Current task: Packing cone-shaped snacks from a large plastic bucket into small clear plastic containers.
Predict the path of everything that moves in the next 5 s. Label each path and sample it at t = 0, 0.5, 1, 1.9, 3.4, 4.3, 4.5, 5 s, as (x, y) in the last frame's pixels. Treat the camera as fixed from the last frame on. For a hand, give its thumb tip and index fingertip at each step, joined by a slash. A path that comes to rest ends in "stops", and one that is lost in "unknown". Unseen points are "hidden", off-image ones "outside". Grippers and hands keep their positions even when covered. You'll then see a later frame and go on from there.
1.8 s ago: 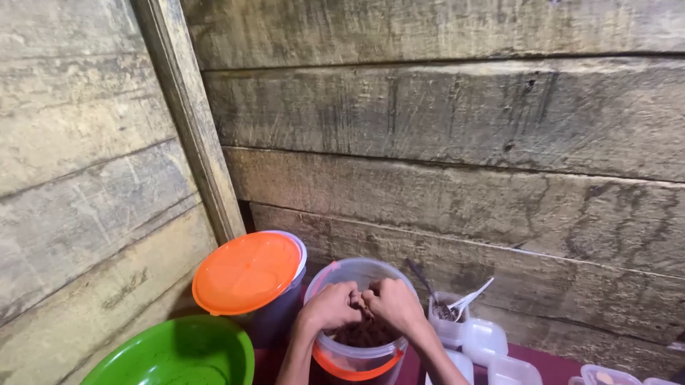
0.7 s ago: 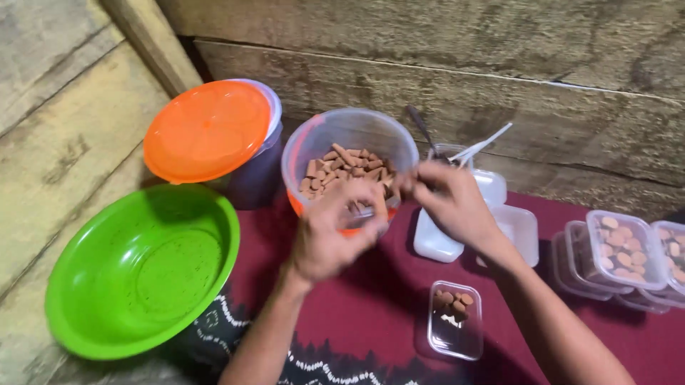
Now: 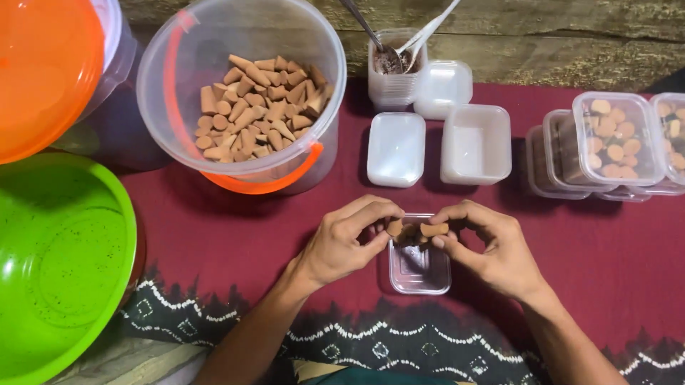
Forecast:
tan cone-shaped snack: (395, 228) (397, 226) (402, 230) (406, 241) hidden hidden hidden hidden
tan cone-shaped snack: (433, 229) (452, 223) (442, 231) (435, 238) (431, 242) (430, 248) (430, 243) (432, 242)
left hand: (390, 229)/(402, 214) (405, 244)/(402, 209) (404, 231)/(410, 217) (409, 236)/(412, 235) (396, 240)/(402, 243) (427, 248)/(425, 245) (428, 246)/(424, 238) (422, 243)/(425, 238)
right hand: (434, 238)/(431, 220) (449, 231)/(450, 215) (446, 233)/(446, 215) (442, 237)/(443, 233) (435, 247)/(440, 235) (441, 253)/(444, 247) (436, 252)/(440, 238) (437, 256)/(434, 232)

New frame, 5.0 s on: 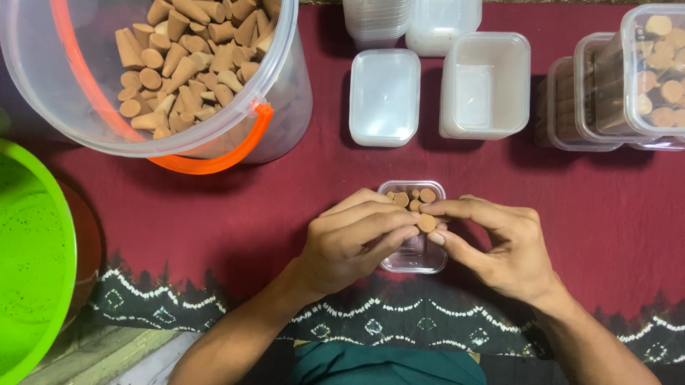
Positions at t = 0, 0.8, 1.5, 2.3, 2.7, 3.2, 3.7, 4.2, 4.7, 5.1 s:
tan cone-shaped snack: (426, 222) (429, 221) (415, 231) (406, 226) (404, 225) (403, 223) hidden hidden hidden hidden
left hand: (412, 227)/(416, 220) (415, 231)/(413, 225) (387, 196)/(390, 182) (382, 196)/(385, 191) stops
right hand: (432, 236)/(429, 207) (443, 230)/(434, 205) (419, 243)/(415, 224) (413, 236)/(427, 233) (411, 231)/(424, 236) (407, 234)/(420, 229) (412, 238)/(421, 228) stops

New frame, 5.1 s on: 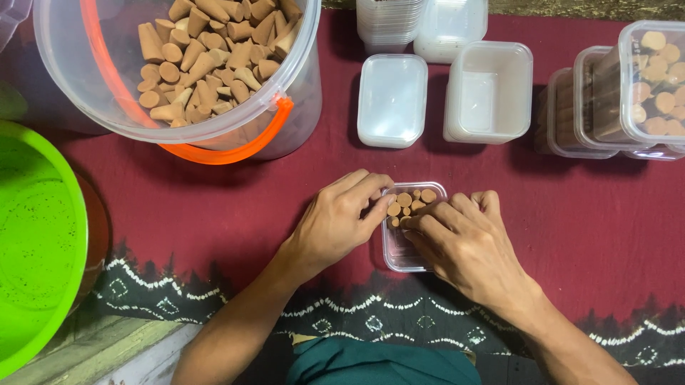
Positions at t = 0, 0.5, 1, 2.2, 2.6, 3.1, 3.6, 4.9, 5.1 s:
left hand: (388, 194)/(391, 189) (388, 193)/(392, 184) (383, 192)/(390, 182) (93, 82)/(87, 56) (164, 44)/(170, 43) (186, 66)/(201, 72) (161, 43)/(171, 38) (212, 84)/(221, 78) (210, 93)/(225, 85)
right hand: (413, 236)/(422, 226) (440, 212)/(444, 199) (439, 210)/(441, 199) (320, 129)/(322, 116) (224, 47)/(250, 51) (239, 61)/(265, 71) (242, 27)/(245, 21) (258, 58)/(275, 57) (251, 49)/(269, 30)

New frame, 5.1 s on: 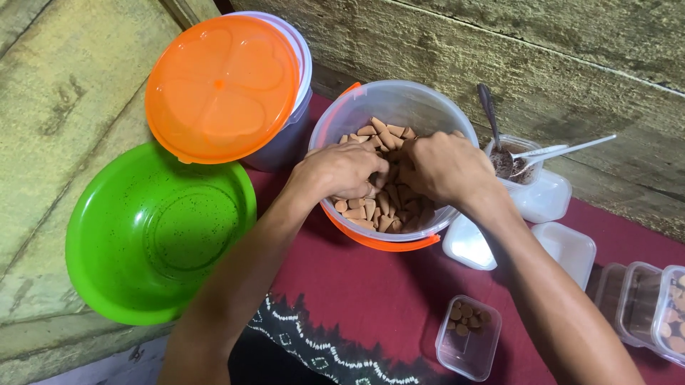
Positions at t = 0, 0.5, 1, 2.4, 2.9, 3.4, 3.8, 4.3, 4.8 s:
tan cone-shaped snack: hidden hidden hidden hidden (472, 297) (477, 345) (471, 336) (467, 334) (465, 333)
tan cone-shaped snack: hidden hidden (398, 137) (421, 130) (527, 250) (519, 364) (501, 358) (486, 338) hidden
left hand: (371, 189)/(377, 184) (368, 181)/(367, 167) (368, 188)/(373, 182) (383, 159)/(391, 150) (456, 291)/(463, 287) (466, 341)/(481, 341) (461, 333)/(470, 330) (459, 331)/(467, 329) (457, 332)/(465, 327)
right hand: (408, 173)/(419, 161) (414, 165)/(410, 150) (413, 140)/(402, 125) (429, 130)/(410, 123) (528, 245)/(529, 224) (509, 370)/(513, 356) (496, 365)/(497, 354) (481, 351)/(479, 346) (478, 344)/(475, 342)

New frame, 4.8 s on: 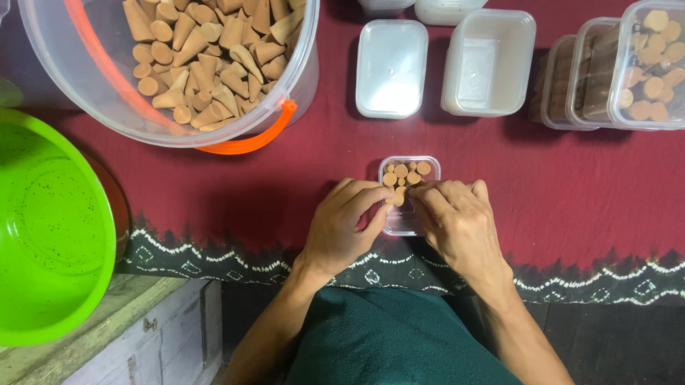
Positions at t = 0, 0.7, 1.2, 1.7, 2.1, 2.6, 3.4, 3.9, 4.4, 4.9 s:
tan cone-shaped snack: (396, 199) (395, 198) (395, 199) (395, 200) (403, 204) (414, 216) (426, 217) (426, 217) (438, 205) (423, 197)
left hand: (388, 201)/(393, 193) (389, 202)/(395, 194) (388, 202)/(394, 194) (385, 202)/(391, 196) (391, 204)/(397, 200) (401, 215)/(404, 214) (407, 219)/(410, 219) (408, 223)/(411, 222) (399, 210)/(404, 209) (404, 213)/(405, 202)
right hand: (419, 200)/(414, 200) (418, 198)/(414, 198) (417, 200)/(413, 197) (418, 202)/(414, 197) (428, 216)/(427, 206) (426, 227)/(425, 210) (431, 223)/(431, 209) (431, 228)/(434, 209) (437, 208)/(442, 201) (422, 206)/(430, 194)

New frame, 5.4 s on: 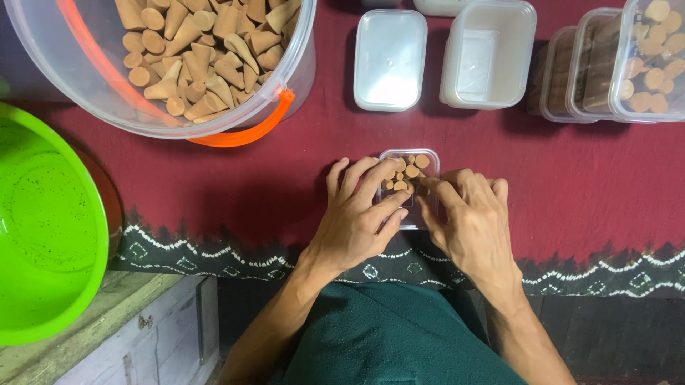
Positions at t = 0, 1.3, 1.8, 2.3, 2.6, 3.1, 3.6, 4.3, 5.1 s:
left hand: (404, 206)/(405, 195) (403, 210)/(410, 196) (403, 210)/(410, 195) (403, 211)/(411, 194) (401, 210)/(409, 195) (402, 210)/(409, 196) (402, 211)/(410, 195) (402, 212)/(409, 195) (367, 210)/(374, 189)

